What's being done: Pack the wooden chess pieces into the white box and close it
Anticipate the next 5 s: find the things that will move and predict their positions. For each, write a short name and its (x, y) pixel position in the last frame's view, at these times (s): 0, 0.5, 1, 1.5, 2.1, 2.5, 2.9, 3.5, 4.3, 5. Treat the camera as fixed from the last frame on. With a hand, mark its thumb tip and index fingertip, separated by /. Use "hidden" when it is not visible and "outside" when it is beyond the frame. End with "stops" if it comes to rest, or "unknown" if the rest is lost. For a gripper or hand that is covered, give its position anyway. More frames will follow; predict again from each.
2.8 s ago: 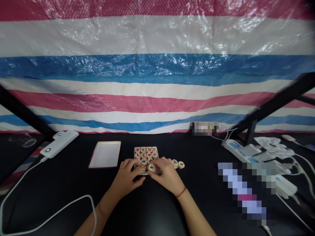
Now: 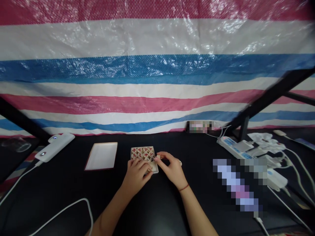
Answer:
round wooden piece, black character: (157, 158) (154, 164) (151, 167) hidden hidden hidden hidden hidden hidden (148, 168)
round wooden piece, black character: (180, 163) (180, 163) (180, 163) (178, 163) (176, 163) (175, 161) (157, 165) (144, 159) (153, 167) hidden
round wooden piece, black character: (178, 165) (178, 165) (178, 165) (177, 165) (176, 165) (173, 162) (162, 166) (166, 158) (164, 159) (154, 167)
left hand: (150, 170)/(150, 172) (149, 172)/(151, 168) (147, 170)/(147, 165) (148, 173)/(151, 167) (153, 172)/(150, 169) (152, 172)/(152, 167) (155, 170)/(156, 165) (144, 161)/(144, 160) (154, 171)/(154, 170) (141, 172)/(143, 159)
right hand: (156, 158)/(156, 154) (150, 166)/(152, 164) (147, 172)/(147, 166) (164, 159)/(162, 158) (176, 168)/(171, 161) (172, 163)/(169, 159) (154, 168)/(152, 162) (163, 158)/(163, 153) (162, 161)/(160, 154) (155, 172)/(153, 168)

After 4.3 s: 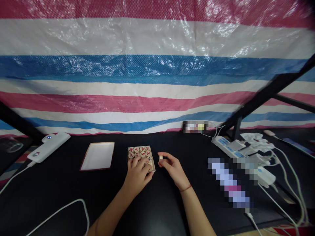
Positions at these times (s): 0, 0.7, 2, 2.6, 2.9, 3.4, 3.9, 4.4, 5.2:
yellow printed box lid with white inside: (97, 156) (97, 156) (144, 153) (141, 158) stops
round wooden piece, black character: (161, 158) (151, 167) hidden hidden hidden hidden hidden hidden hidden
left hand: (151, 171)/(151, 170) (138, 171)/(140, 158) (128, 159)/(130, 151) (129, 161)/(129, 157) (128, 163)/(128, 159) (125, 146)/(124, 151) stops
right hand: (159, 160)/(157, 154) (152, 171)/(150, 168) (155, 159)/(158, 146) (150, 160)/(151, 152) (148, 164)/(151, 155) (155, 147)/(156, 153) stops

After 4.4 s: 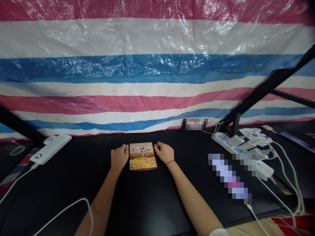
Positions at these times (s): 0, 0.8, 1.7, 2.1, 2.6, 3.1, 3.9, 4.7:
yellow printed box lid with white inside: (142, 156) (142, 156) (142, 156) (142, 156) (142, 156) (142, 156) (142, 156) (125, 151)
left hand: (127, 146)/(126, 152) (127, 147)/(126, 152) (127, 147)/(127, 152) (127, 147)/(127, 152) (127, 146)/(127, 152) (127, 147)/(127, 153) (130, 146)/(128, 154) (126, 149)/(122, 136)
right hand: (155, 145)/(157, 150) (156, 146)/(158, 151) (156, 146)/(158, 151) (156, 146)/(158, 151) (156, 146)/(158, 151) (155, 146)/(158, 151) (155, 145)/(157, 152) (124, 144)/(125, 144)

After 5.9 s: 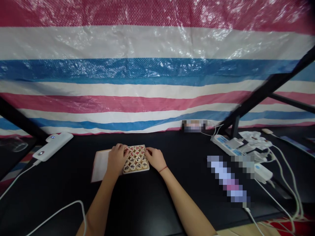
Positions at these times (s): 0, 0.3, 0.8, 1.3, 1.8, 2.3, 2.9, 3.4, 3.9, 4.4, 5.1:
round wooden piece, red character: hidden (137, 151) (156, 142) (156, 143) (156, 143) (156, 143) hidden hidden hidden hidden hidden
round wooden piece, red character: hidden hidden hidden hidden hidden (135, 149) (155, 142) (156, 142) (154, 141) stops
left hand: (127, 149)/(127, 149) (135, 149)/(133, 149) (121, 148)/(122, 149) (127, 148)/(125, 151) (126, 149)/(126, 150) (135, 149)/(136, 148) (127, 146)/(129, 145) (128, 146)/(129, 147) (124, 146)/(126, 146) (124, 147)/(126, 147) (132, 149)/(130, 150)
right hand: (147, 150)/(143, 151) (141, 153)/(140, 142) (155, 142)/(156, 139) (146, 147)/(145, 147) (145, 148)/(144, 149) (137, 155)/(133, 150) (155, 144)/(154, 143) (156, 144)/(155, 143) (154, 143)/(155, 139) (154, 143)/(156, 139) (144, 148)/(145, 145)

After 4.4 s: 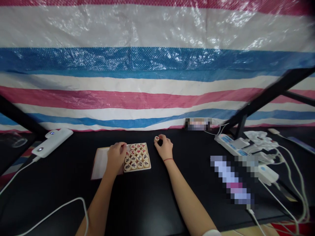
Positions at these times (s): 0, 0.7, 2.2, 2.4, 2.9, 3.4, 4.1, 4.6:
round wooden piece, red character: hidden hidden (140, 147) (143, 149) (163, 139) (161, 139) stops
left hand: (125, 145)/(127, 145) (133, 147)/(131, 148) (139, 150)/(140, 143) (142, 153)/(145, 146) (141, 150)/(142, 145) (135, 148)/(138, 144) (138, 146)/(135, 148) (140, 145)/(138, 144)
right hand: (156, 141)/(158, 137) (146, 147)/(147, 144) (152, 145)/(153, 140) (142, 152)/(141, 148) (163, 142)/(162, 140) (160, 142)/(161, 139) (148, 145)/(146, 147) (145, 149)/(145, 141)

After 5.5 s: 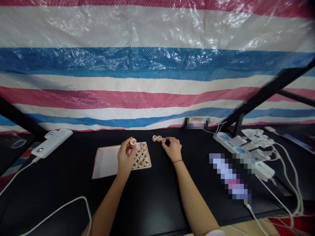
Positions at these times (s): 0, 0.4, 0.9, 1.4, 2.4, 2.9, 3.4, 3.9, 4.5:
round wooden piece, red character: (133, 142) (144, 147) (167, 138) (164, 138) stops
round wooden piece, red character: hidden hidden hidden hidden hidden (146, 144) (170, 138) stops
round wooden piece, red character: hidden hidden hidden hidden hidden hidden (133, 142) (141, 147) (172, 137)
left hand: (135, 145)/(132, 138) (142, 151)/(144, 145) (141, 150)/(143, 143) (140, 150)/(142, 144) (143, 145)/(141, 147) (144, 146)/(144, 146) (132, 145)/(132, 140) (140, 151)/(140, 149) (141, 150)/(142, 147)
right hand: (163, 141)/(164, 140) (146, 150)/(146, 144) (165, 140)/(167, 137) (163, 140)/(164, 138) (150, 145)/(147, 143) (147, 149)/(145, 143) (171, 138)/(171, 138) (142, 156)/(137, 150) (171, 138)/(171, 135)

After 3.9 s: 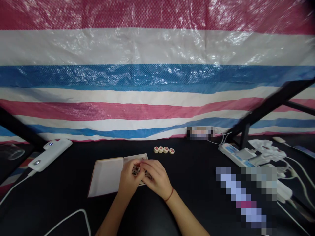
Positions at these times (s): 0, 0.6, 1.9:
round wooden piece, red character: (142, 162) (174, 149) (171, 150)
right hand: (143, 173)/(138, 166) (174, 151)/(173, 147) (171, 151)/(170, 149)

